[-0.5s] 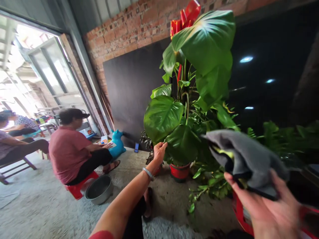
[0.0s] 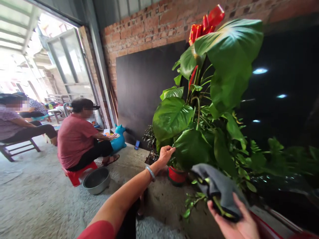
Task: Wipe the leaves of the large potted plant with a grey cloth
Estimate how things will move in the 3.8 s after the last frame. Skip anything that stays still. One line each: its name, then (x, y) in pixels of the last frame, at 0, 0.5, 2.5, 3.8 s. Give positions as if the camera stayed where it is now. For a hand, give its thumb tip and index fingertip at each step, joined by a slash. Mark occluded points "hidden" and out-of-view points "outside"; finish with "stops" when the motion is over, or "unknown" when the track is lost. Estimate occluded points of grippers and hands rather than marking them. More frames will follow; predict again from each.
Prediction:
grey cloth with yellow lining: (219, 191) (197, 169) (232, 177) (192, 180)
left hand: (177, 147)/(173, 153) (172, 148)/(170, 150) (185, 150)/(181, 157) (167, 155)/(167, 155)
right hand: (226, 191)/(227, 190) (200, 170)/(203, 172) (243, 183)/(244, 180) (198, 178)/(200, 175)

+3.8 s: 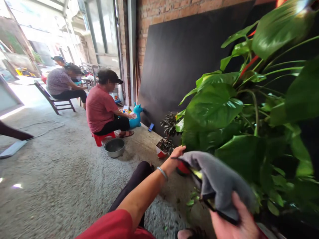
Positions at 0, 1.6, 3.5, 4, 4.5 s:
grey cloth with yellow lining: (219, 185) (213, 220) outside outside hidden
left hand: (187, 148)/(187, 147) (183, 149)/(185, 151) (221, 210)/(224, 199) (219, 207)/(220, 198) (213, 204)/(216, 199)
right hand: (229, 186)/(231, 183) (232, 228)/(233, 229) outside outside unknown

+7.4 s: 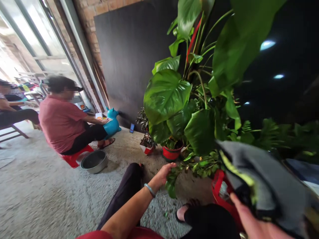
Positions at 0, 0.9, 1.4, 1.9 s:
grey cloth with yellow lining: (264, 186) (195, 157) (200, 157) (205, 157)
left hand: (175, 163)/(176, 166) (175, 129)/(172, 131) (188, 133)/(186, 129) (190, 132)/(185, 133)
right hand: (293, 191)/(283, 176) (208, 157)/(207, 156) unknown

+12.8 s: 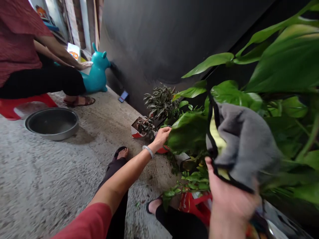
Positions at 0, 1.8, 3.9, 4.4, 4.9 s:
grey cloth with yellow lining: (242, 145) (175, 164) outside outside outside
right hand: (248, 162)/(242, 152) (188, 168)/(186, 170) outside outside outside

